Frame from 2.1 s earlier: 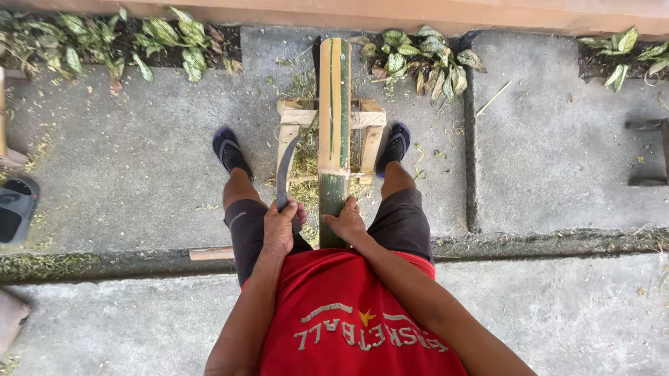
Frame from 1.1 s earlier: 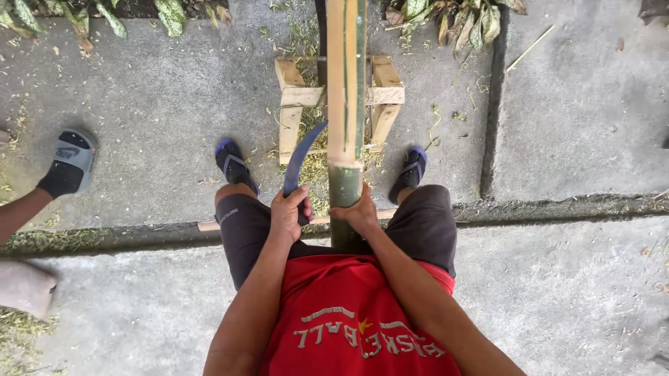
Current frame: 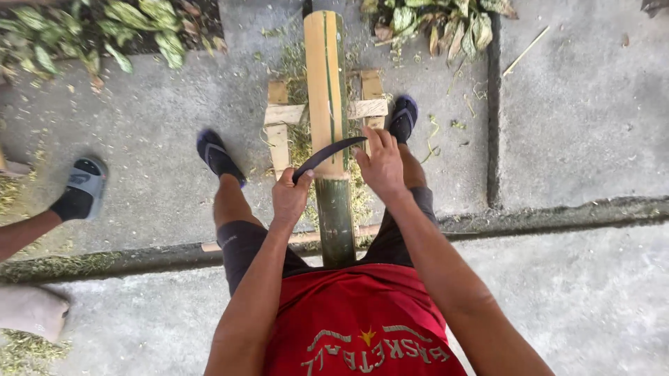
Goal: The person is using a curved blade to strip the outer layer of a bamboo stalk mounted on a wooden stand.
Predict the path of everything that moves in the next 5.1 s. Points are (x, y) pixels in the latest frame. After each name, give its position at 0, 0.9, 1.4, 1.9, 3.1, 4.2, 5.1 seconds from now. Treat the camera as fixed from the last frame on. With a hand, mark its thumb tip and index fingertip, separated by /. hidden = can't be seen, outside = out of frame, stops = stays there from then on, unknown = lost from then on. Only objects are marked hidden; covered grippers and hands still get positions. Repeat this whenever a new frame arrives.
curved metal blade: (322, 156) (330, 173) (332, 117) (340, 75) hidden (338, 174) (335, 125)
left hand: (310, 171)/(305, 178) (303, 165)/(307, 163) (306, 107)/(307, 107) unknown
right hand: (359, 146)/(370, 128) (379, 148)/(377, 140) (388, 90)/(382, 78) (393, 58)/(386, 62) (395, 77)/(387, 85) (384, 157)/(378, 149) (382, 109)/(377, 99)

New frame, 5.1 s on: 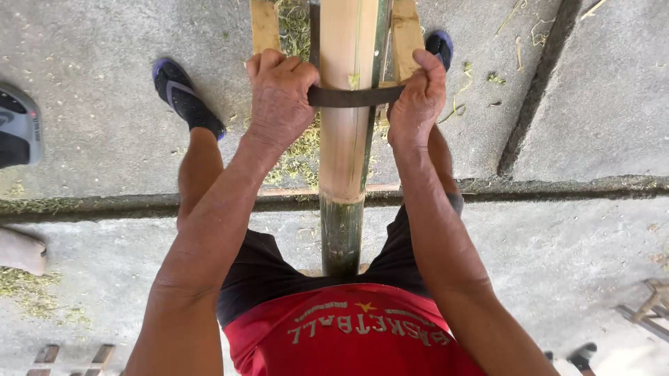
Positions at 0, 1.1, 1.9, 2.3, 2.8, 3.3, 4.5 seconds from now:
curved metal blade: (349, 98) (343, 154) (346, 125) (347, 125) outside (345, 179) (344, 159)
left hand: (323, 83)/(314, 90) (310, 147)/(309, 154) (312, 121)/(313, 124) (316, 112)/(314, 122) outside (312, 178)/(313, 181) (309, 154)/(309, 160)
right hand: (417, 73)/(413, 58) (394, 116)/(387, 101) (408, 81)/(400, 64) (411, 82)/(401, 71) outside (395, 142)/(386, 132) (400, 120)/(391, 107)

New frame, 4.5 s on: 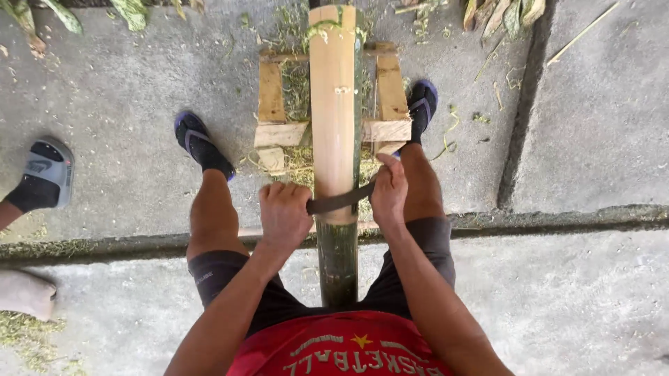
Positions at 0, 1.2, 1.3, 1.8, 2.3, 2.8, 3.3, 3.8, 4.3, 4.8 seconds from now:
curved metal blade: (337, 202) (347, 110) (344, 175) (350, 87) (340, 202) (356, 42) (354, 40) (349, 61) (348, 44) (346, 4)
left hand: (303, 197)/(304, 202) (317, 102)/(311, 116) (314, 167)/(310, 174) (312, 84)/(313, 95) (306, 197)/(306, 201) (311, 39)/(320, 50) (313, 49)/(318, 60) (311, 56)/(315, 60) (300, 30)/(310, 35) (294, 39)/(305, 44)
right hand: (387, 167)/(378, 156) (413, 68)/(398, 61) (398, 136)/(390, 129) (413, 55)/(402, 39) (390, 175)/(385, 163) (424, 17)/(413, 4) outside/(416, 1) (418, 15)/(415, 9) (416, 1)/(415, 9) (417, 31)/(410, 34)

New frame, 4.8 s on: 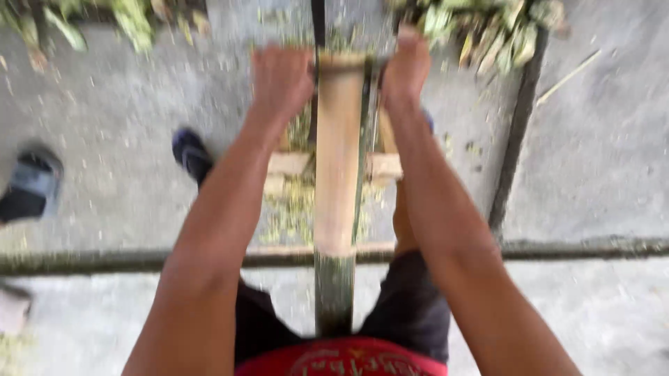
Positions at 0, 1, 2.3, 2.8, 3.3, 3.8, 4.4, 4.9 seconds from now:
curved metal blade: (341, 66) (346, 106) (348, 63) (245, 218) (265, 265) (286, 275) (307, 278) (286, 282)
left hand: (294, 92)/(303, 96) (304, 96)/(314, 91) (306, 93)/(313, 88) (247, 264)/(250, 260) (276, 310)/(276, 297) (283, 310)/(287, 297) (287, 300)/(286, 298) (277, 312)/(275, 309)
right hand: (402, 90)/(396, 92) (413, 58)/(409, 60) (411, 31)/(403, 42) (332, 148)/(338, 112) (332, 312)/(305, 289) (347, 318)/(340, 305) (433, 326)/(431, 311) (454, 309)/(458, 291)

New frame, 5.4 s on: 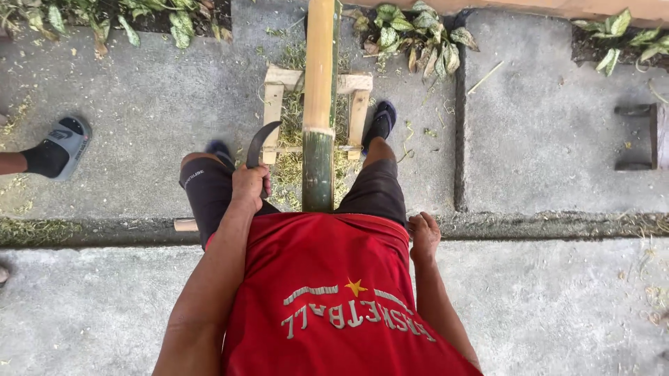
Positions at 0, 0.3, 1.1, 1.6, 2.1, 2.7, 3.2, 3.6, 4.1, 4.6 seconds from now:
curved metal blade: (256, 144) (257, 146) (286, 153) (295, 153) (272, 140) (260, 106) (275, 127) (282, 127) (279, 121) (294, 128)
left hand: (267, 168)/(266, 169) (276, 172)/(274, 171) (291, 174)/(289, 173) (301, 170)/(300, 171) (286, 162)/(284, 161) (255, 134)/(255, 141) (270, 151)/(269, 157) (278, 150)/(276, 156) (273, 146)/(272, 152) (284, 147)/(283, 151)
right hand: (416, 218)/(419, 212) (385, 181)/(394, 163) (311, 157)/(310, 149) (304, 150)/(333, 141) (303, 162)/(342, 154) (308, 173)/(338, 163) (304, 174)/(336, 157) (309, 169)/(330, 151) (305, 174)/(331, 158) (304, 169)/(339, 155)

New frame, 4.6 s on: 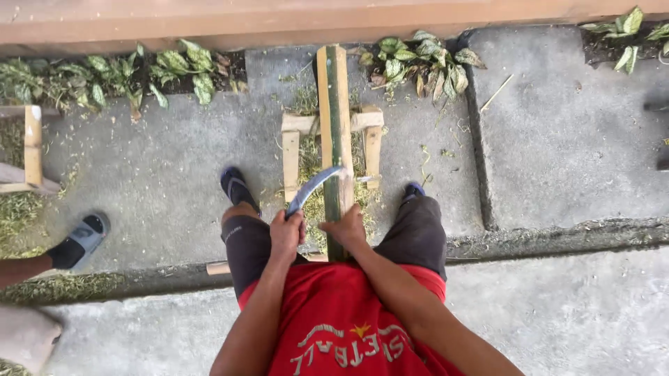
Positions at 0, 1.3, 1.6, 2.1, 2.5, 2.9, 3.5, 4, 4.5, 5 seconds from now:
curved metal blade: (308, 188) (310, 145) (330, 90) (326, 61) (319, 63) (330, 109) (327, 176) (325, 97) (325, 87) (322, 168)
left hand: (299, 208)/(298, 213) (298, 162)/(298, 170) (317, 98)/(314, 106) (314, 70)/(311, 74) (314, 72)/(309, 74) (313, 120)/(310, 125) (313, 186)/(306, 192) (311, 108)/(305, 109) (312, 97)/(306, 103) (310, 178)/(302, 185)
right hand: (320, 226)/(355, 207) (353, 159)/(364, 143) (361, 86)/(361, 82) (360, 57)/(361, 56) unknown

